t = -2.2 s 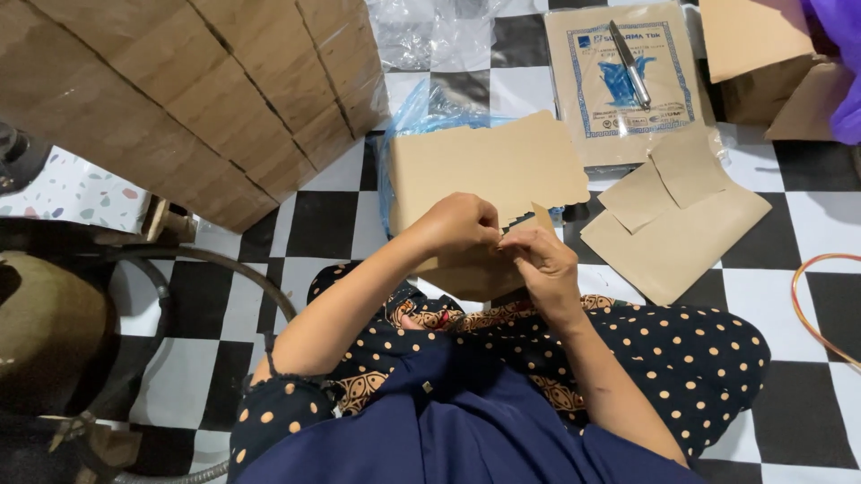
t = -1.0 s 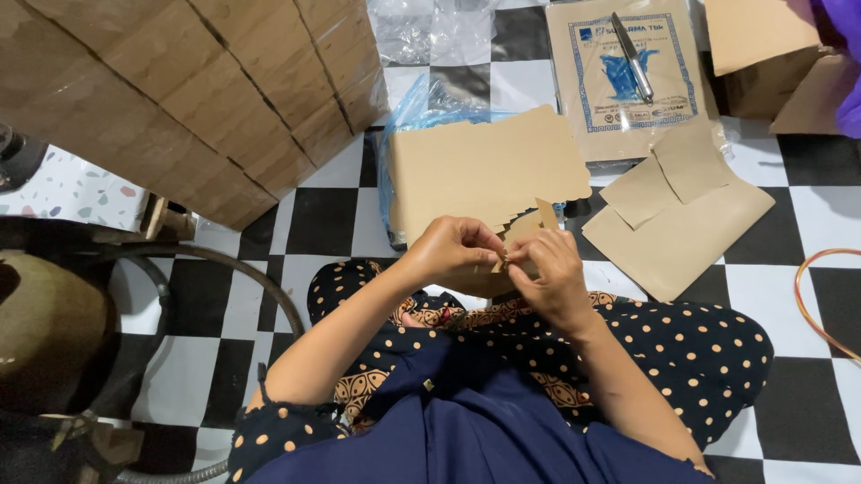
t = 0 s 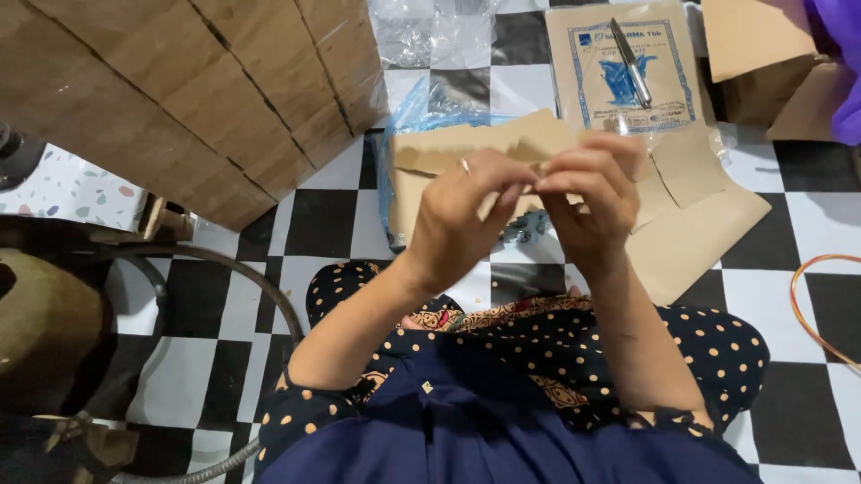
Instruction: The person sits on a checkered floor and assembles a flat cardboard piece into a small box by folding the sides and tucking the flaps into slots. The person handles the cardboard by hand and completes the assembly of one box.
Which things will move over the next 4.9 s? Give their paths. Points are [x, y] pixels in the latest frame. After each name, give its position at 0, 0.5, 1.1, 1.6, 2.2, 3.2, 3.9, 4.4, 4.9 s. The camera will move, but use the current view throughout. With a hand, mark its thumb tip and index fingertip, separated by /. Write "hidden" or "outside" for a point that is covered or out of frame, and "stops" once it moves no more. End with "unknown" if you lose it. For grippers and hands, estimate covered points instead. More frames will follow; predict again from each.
brown cardboard folding box: [504, 159] [496, 177] [500, 180] [498, 182] [497, 181] [496, 181] [482, 183] stops
left hand: [522, 175]/[544, 168] [494, 251]/[497, 238] [504, 266]/[502, 247] [505, 263]/[503, 243] [510, 264]/[510, 253] [515, 259]/[509, 238] [516, 257]/[515, 246] [523, 257]/[518, 241] [531, 255]/[522, 256]
right hand: [526, 174]/[537, 187] [511, 253]/[506, 246] [509, 260]/[520, 248] [512, 260]/[525, 235] [517, 256]/[553, 224] [520, 255]/[557, 221] [525, 257]/[545, 232] [528, 260]/[540, 228] [544, 262]/[552, 224]

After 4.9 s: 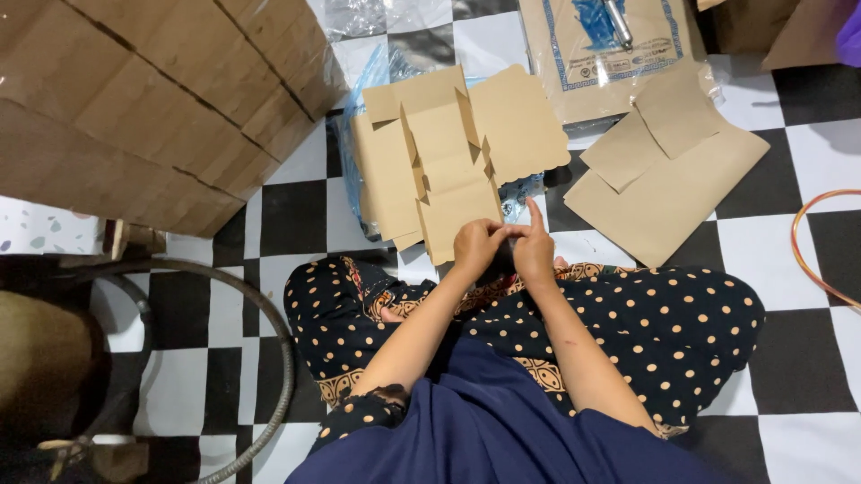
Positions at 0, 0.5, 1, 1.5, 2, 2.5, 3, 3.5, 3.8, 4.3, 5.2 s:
brown cardboard folding box: [447, 159] [446, 158] [445, 158] [435, 158] [419, 191] [436, 173] stops
left hand: [511, 229]/[503, 230] [494, 228]/[498, 227] [454, 237]/[447, 234] [482, 224]/[474, 226] [507, 214]/[507, 211] [525, 181]/[533, 169] [524, 175]/[525, 172] [527, 174]/[526, 175] [522, 179]/[522, 176] [519, 187]/[520, 183] [523, 186]/[527, 188]
right hand: [525, 237]/[529, 196] [503, 236]/[498, 221] [471, 265]/[465, 244] [490, 222]/[489, 226] [513, 220]/[514, 213] [530, 183]/[538, 179] [531, 183]/[546, 180] [528, 180]/[548, 177] [529, 185]/[547, 176] [528, 188]/[546, 179] [531, 191]/[548, 186]

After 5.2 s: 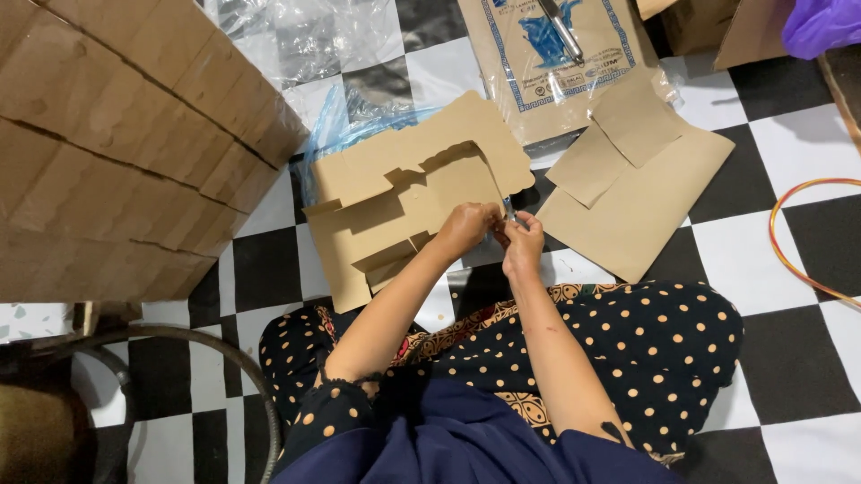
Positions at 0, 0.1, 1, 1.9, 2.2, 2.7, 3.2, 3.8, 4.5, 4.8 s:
left hand: [493, 220]/[497, 221] [492, 215]/[495, 214] [500, 227]/[501, 204] [486, 225]/[485, 224] [409, 252]/[408, 248] [373, 257]/[368, 251] [382, 257]/[379, 245] [377, 266]/[373, 261] [398, 258]/[397, 251] [396, 263]/[397, 255]
right hand: [502, 223]/[519, 215] [499, 221]/[518, 212] [500, 223]/[499, 225] [491, 222]/[498, 223] [491, 223]/[499, 226] [510, 212]/[521, 212] [455, 242]/[446, 215] [470, 243]/[466, 238] [430, 243]/[423, 240] [462, 236]/[452, 225]

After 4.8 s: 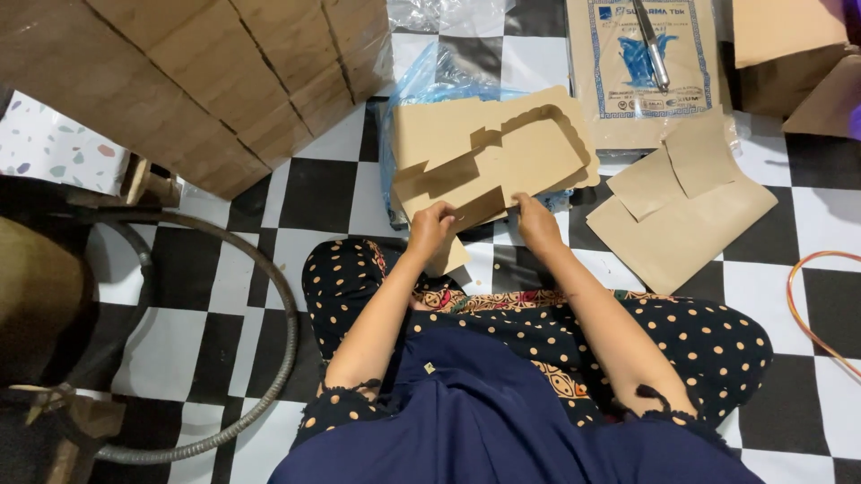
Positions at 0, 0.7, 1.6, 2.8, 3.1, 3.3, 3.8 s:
brown cardboard folding box: [487, 169] [454, 185] [440, 207] stops
left hand: [453, 218]/[456, 210] [485, 230]/[475, 212] [477, 206]/[460, 206] [470, 208]/[473, 194] [472, 208]/[474, 194] [430, 218]/[433, 205] [389, 223]/[392, 212]
right hand: [521, 210]/[513, 198] [499, 216]/[500, 214] [493, 223]/[495, 225] [484, 209]/[487, 215] [485, 202]/[488, 212] [486, 201]/[489, 211] [477, 207]/[482, 216]

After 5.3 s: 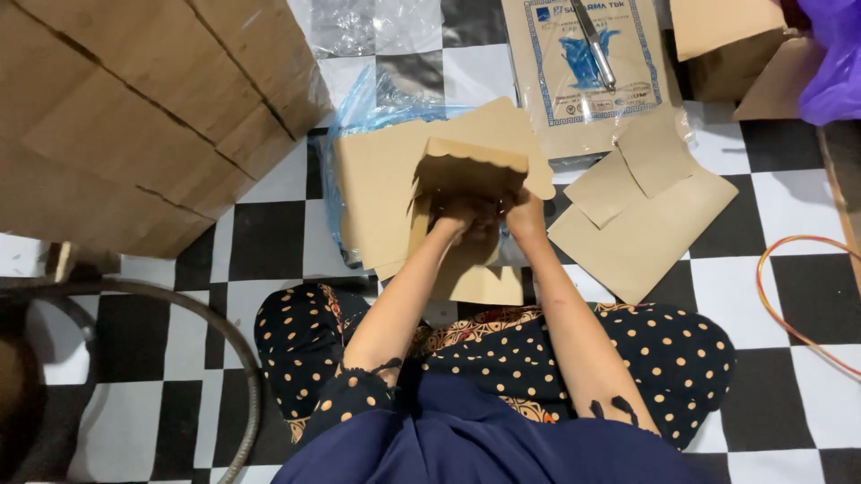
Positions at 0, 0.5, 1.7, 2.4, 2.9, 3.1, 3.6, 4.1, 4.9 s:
brown cardboard folding box: [468, 204] [488, 180] [488, 164] [485, 156] [499, 171] [501, 181] [500, 171] stops
left hand: [491, 210]/[494, 207] [521, 210]/[515, 210] [507, 202]/[500, 196] [501, 201]/[500, 196] [533, 227]/[521, 212] [508, 228]/[516, 213] [497, 201]/[492, 191] [517, 208]/[510, 207] [529, 199]/[518, 201]
right hand: [497, 199]/[495, 185] [535, 198]/[527, 211] [516, 229]/[509, 208] [509, 199]/[516, 190] [526, 193]/[528, 195] [538, 189]/[544, 194] [548, 199]/[546, 198] [532, 217]/[545, 199] [522, 206]/[539, 201]

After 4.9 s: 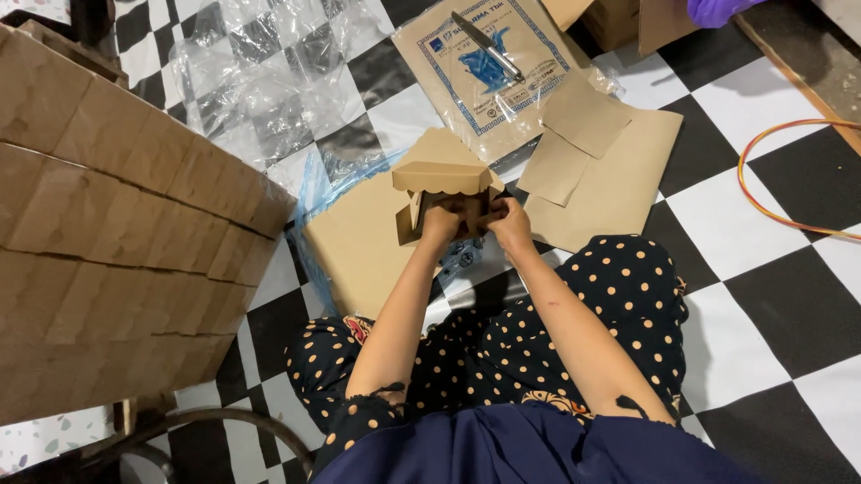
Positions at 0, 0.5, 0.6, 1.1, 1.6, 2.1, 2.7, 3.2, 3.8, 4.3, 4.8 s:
brown cardboard folding box: [444, 198] [443, 197] [441, 198] [444, 199] [446, 206] [448, 206] [425, 228] [395, 232] [424, 223] [386, 233] [377, 245]
left hand: [469, 211]/[464, 216] [480, 220]/[475, 218] [484, 220]/[479, 215] [478, 215]/[478, 216] [486, 210]/[476, 214] [491, 230]/[482, 220] [433, 241]/[439, 233] [423, 254]/[424, 251] [443, 261]/[446, 263] [434, 255]/[429, 257] [433, 243]/[425, 219]
right hand: [475, 218]/[491, 206] [477, 217]/[490, 210] [477, 219]/[489, 211] [496, 226]/[493, 206] [498, 223]/[495, 204] [489, 221]/[489, 209] [469, 201]/[469, 201] [436, 209]/[434, 203] [481, 226]/[478, 223] [455, 233]/[447, 225] [436, 241]/[443, 221]

